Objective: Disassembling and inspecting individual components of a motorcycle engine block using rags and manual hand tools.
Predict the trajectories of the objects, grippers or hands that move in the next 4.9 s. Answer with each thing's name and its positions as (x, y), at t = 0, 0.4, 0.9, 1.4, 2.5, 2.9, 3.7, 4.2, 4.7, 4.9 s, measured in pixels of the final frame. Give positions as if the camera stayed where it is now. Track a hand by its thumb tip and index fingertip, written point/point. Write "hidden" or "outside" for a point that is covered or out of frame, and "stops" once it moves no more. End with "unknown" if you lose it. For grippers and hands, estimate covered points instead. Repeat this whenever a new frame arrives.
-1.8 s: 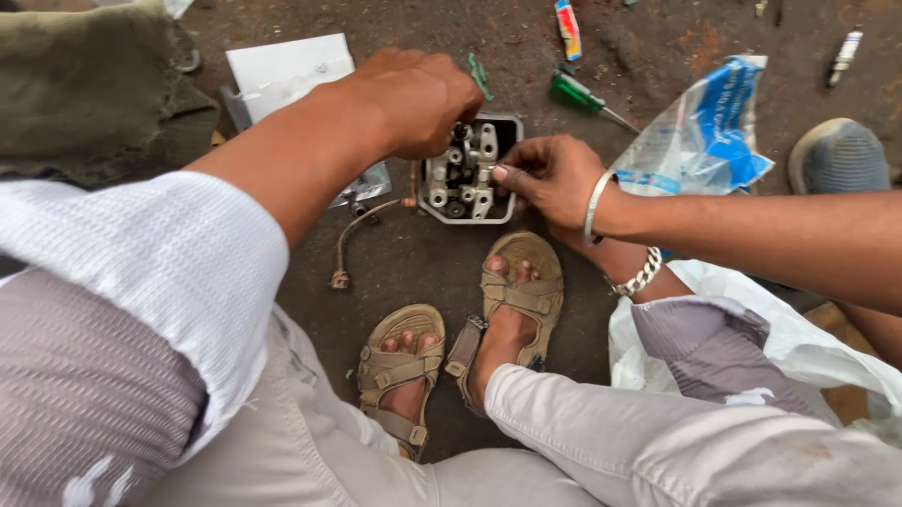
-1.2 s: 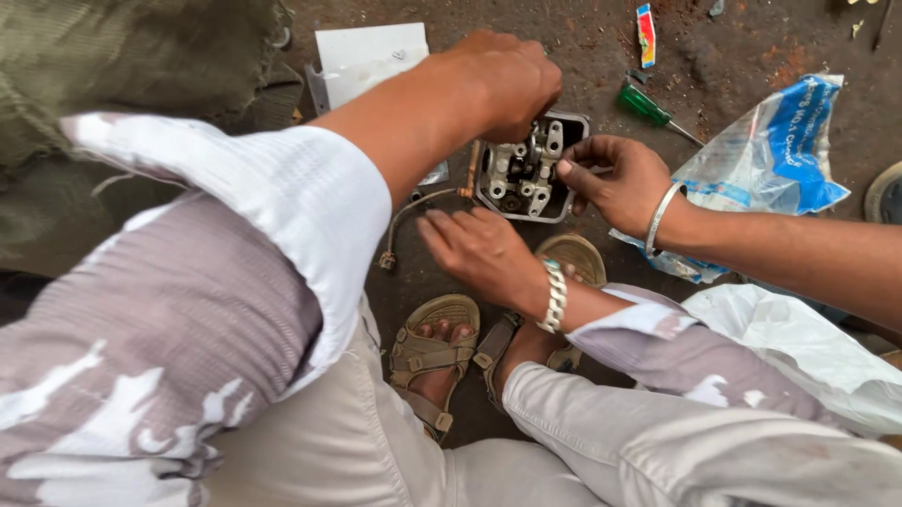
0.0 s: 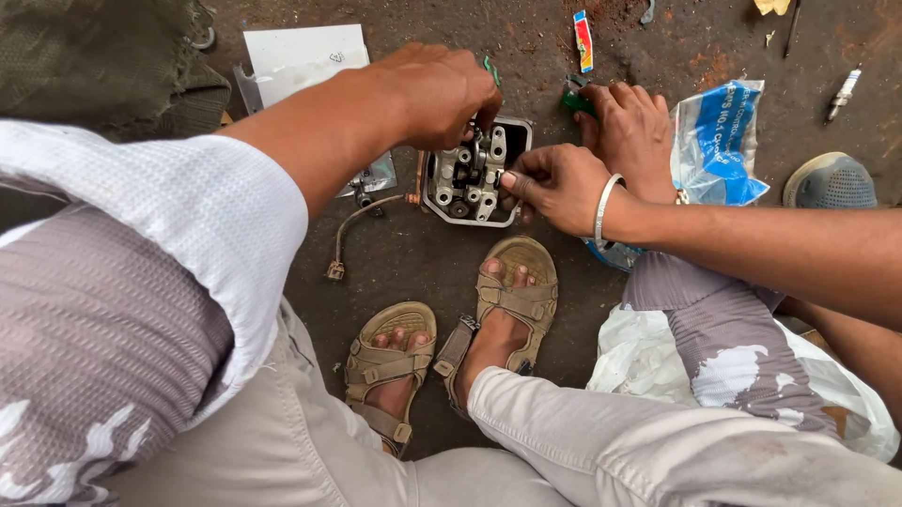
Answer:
metal cylinder head: (476, 172) (473, 169) (476, 170) (481, 169) (514, 142) (511, 139) (502, 149) stops
green-handled screwdriver: (581, 103) (571, 171) (560, 243) (500, 307) (506, 264) (456, 256) (440, 241) (435, 237) (426, 250) (443, 278)
small metal rocker arm: (468, 145) (464, 142) (468, 141) (475, 140) (490, 129) (496, 125) (477, 139) (471, 141) (475, 143) (400, 114)
left hand: (458, 131)/(485, 123) (465, 130)/(481, 123) (465, 125)/(482, 125) (474, 132)/(484, 132) (531, 153)/(481, 101) (486, 129)/(508, 106) (479, 136)/(477, 116) (471, 149)/(460, 126) (441, 121)/(420, 128) (382, 104)/(382, 92)
right hand: (502, 181)/(509, 189) (504, 169)/(507, 191) (505, 176)/(508, 186) (513, 216)/(508, 203) (485, 309)/(459, 297) (449, 314)/(421, 304) (431, 295)/(400, 283) (426, 267)/(391, 241) (436, 290)/(404, 266) (493, 226)/(469, 209)

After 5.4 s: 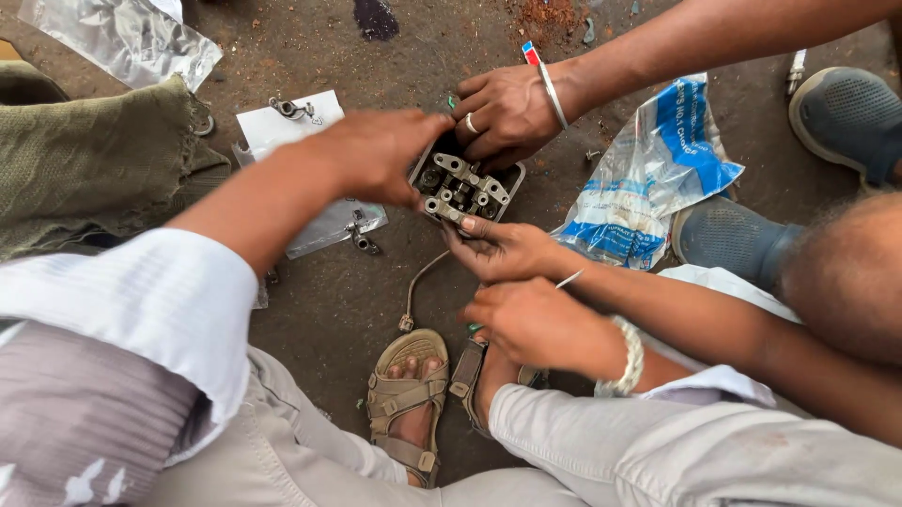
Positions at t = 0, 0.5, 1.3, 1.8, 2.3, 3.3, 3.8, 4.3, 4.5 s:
metal cylinder head: (464, 180) (465, 177) (462, 181) (471, 177) (468, 192) (403, 129) (403, 172) (460, 196) (472, 191)
green-handled screwdriver: (475, 328) (582, 320) hidden hidden hidden hidden hidden hidden hidden
left hand: (419, 213)/(444, 119) (418, 210)/(430, 104) (405, 160)/(403, 116) (430, 136)/(414, 101) (475, 146)/(446, 115) (381, 155)/(318, 9) (364, 90)/(367, 61) (405, 53)/(488, 114) (407, 55)/(501, 125)
right hand: (478, 352)/(463, 330) (472, 212)/(453, 213) (486, 245)/(479, 213) (462, 235)/(481, 175) (472, 250)/(504, 179) (523, 312)/(437, 139) (469, 238)/(438, 138) (479, 170)/(480, 129) (486, 154)/(475, 136)

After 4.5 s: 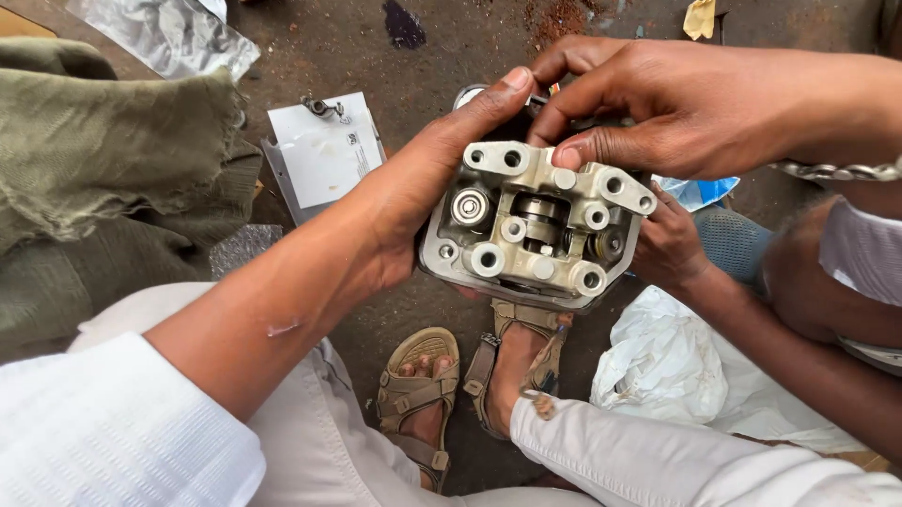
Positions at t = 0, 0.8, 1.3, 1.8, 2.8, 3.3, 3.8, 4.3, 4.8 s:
metal cylinder head: (540, 204) (516, 172) (522, 181) (537, 116) (556, 93) (552, 107) (574, 111) (572, 106) (564, 102)
red-handled needle-nose pliers: hidden hidden hidden (900, 34) (876, 185) outside (764, 260) (771, 259) (798, 274)
left hand: (513, 76)/(570, 145) (539, 94)/(484, 113) (535, 101)/(477, 112) (548, 191)/(477, 47) (563, 180)/(485, 34) (560, 176)/(497, 41) (553, 195)/(509, 54) (549, 194)/(507, 51) (548, 188)/(503, 49)
right hand: (559, 170)/(538, 154) (568, 180)/(563, 141) (573, 179)/(542, 132) outside (817, 209)/(900, 96) (798, 183)/(851, 111) (845, 4)/outside outside outside

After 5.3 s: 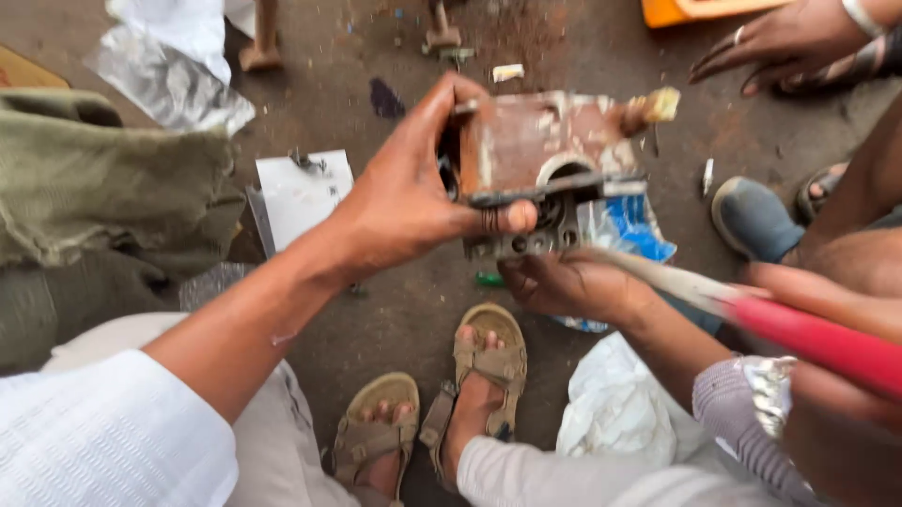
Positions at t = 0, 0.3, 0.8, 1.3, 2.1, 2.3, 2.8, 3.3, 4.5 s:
metal cylinder head: (543, 169) (547, 163) (546, 174) (539, 182) (463, 170) (456, 173) (522, 185) (518, 196) (483, 257)
red-handled needle-nose pliers: (747, 313) (790, 307) (789, 306) (664, 217) (527, 327) (509, 333) (501, 319) (516, 377) (605, 280)
left hand: (533, 232)/(499, 131) (535, 226)/(499, 124) (535, 232)/(502, 137) (534, 237)/(505, 141) (387, 113)/(432, 165) (390, 151)/(419, 178) (456, 152)/(494, 186) (456, 163)/(487, 190) (457, 203)/(461, 248)
right hand: (747, 97)/(684, 84) (740, 102)/(681, 82) (740, 107)/(680, 86) (674, 241)/(724, 213) (522, 345)/(536, 261) (512, 338)/(511, 303) (482, 330)/(469, 318) (508, 380)/(479, 337) (694, 341)/(669, 298)

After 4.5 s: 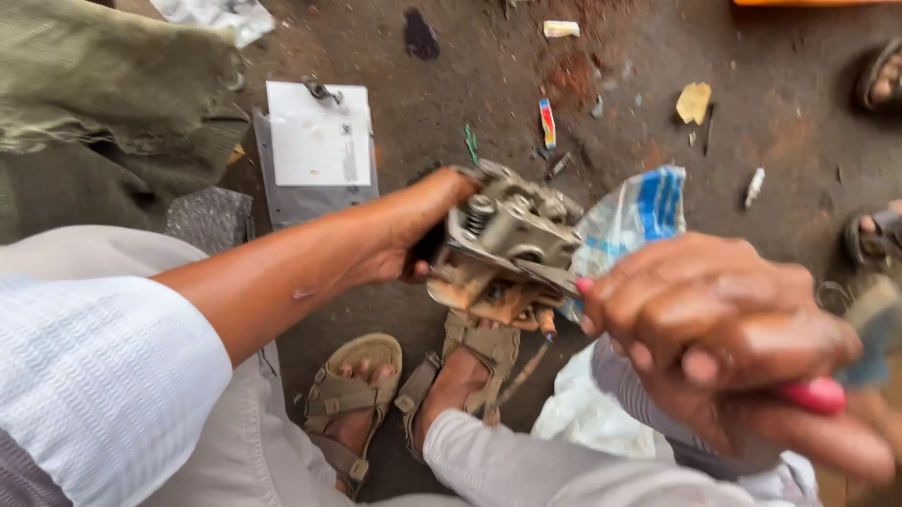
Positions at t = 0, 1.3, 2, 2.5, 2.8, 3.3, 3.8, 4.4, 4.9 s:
metal cylinder head: (505, 246) (501, 226) (507, 242) (503, 244) (506, 245) (526, 258) (560, 299) (528, 303) (527, 304)
red-handled needle-nose pliers: (655, 321) (641, 316) (649, 379) (663, 385) (682, 350) (637, 272) (618, 239) stops
left hand: (488, 182)/(483, 232) (482, 171)/(484, 222) (483, 168)/(486, 214) (477, 177)/(479, 221) (476, 177)/(483, 222) (491, 196)/(499, 248) (562, 271)/(580, 216) (562, 241)/(559, 216) (531, 219)/(552, 258)
right hand: (748, 416)/(724, 354) (472, 312)/(495, 314) (586, 413)/(583, 387) outside/(819, 489) (739, 442)/(703, 389) (584, 245)/(606, 220) (674, 340)/(691, 289) (584, 331)/(573, 268) (575, 286)/(545, 260)

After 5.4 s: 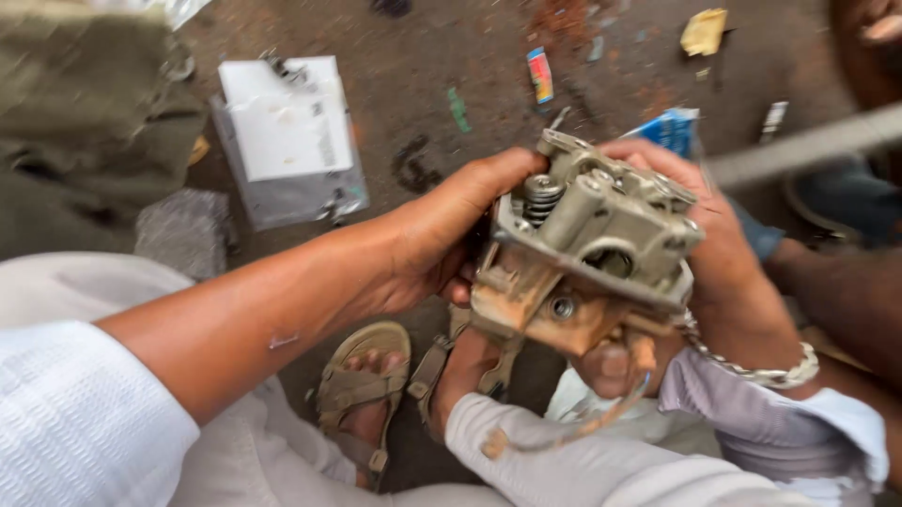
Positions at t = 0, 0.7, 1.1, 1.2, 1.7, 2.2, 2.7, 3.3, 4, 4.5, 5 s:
metal cylinder head: (585, 246) (624, 327) (564, 341) (552, 344) (497, 358) (514, 358) (517, 324) (527, 261) (478, 269) (393, 131) (251, 232)
left hand: (535, 156)/(553, 236) (580, 290)/(615, 222) (533, 321)/(586, 243) (519, 324)/(576, 246) (471, 324)/(528, 253) (479, 320)/(564, 239) (497, 289)/(576, 179) (491, 171)/(551, 63) (303, 169)/(405, 180) (227, 49)/(357, 26) (89, 222)/(187, 130)
right hand: (618, 186)/(589, 178) (688, 289)/(683, 255) (651, 344)/(599, 295) (645, 353)/(595, 301) (563, 372)/(560, 332) (571, 370)/(573, 334) (577, 385)/(585, 322) (615, 333)/(625, 237) (565, 291)/(556, 224) (447, 142)/(466, 88) (271, 293)/(315, 195)

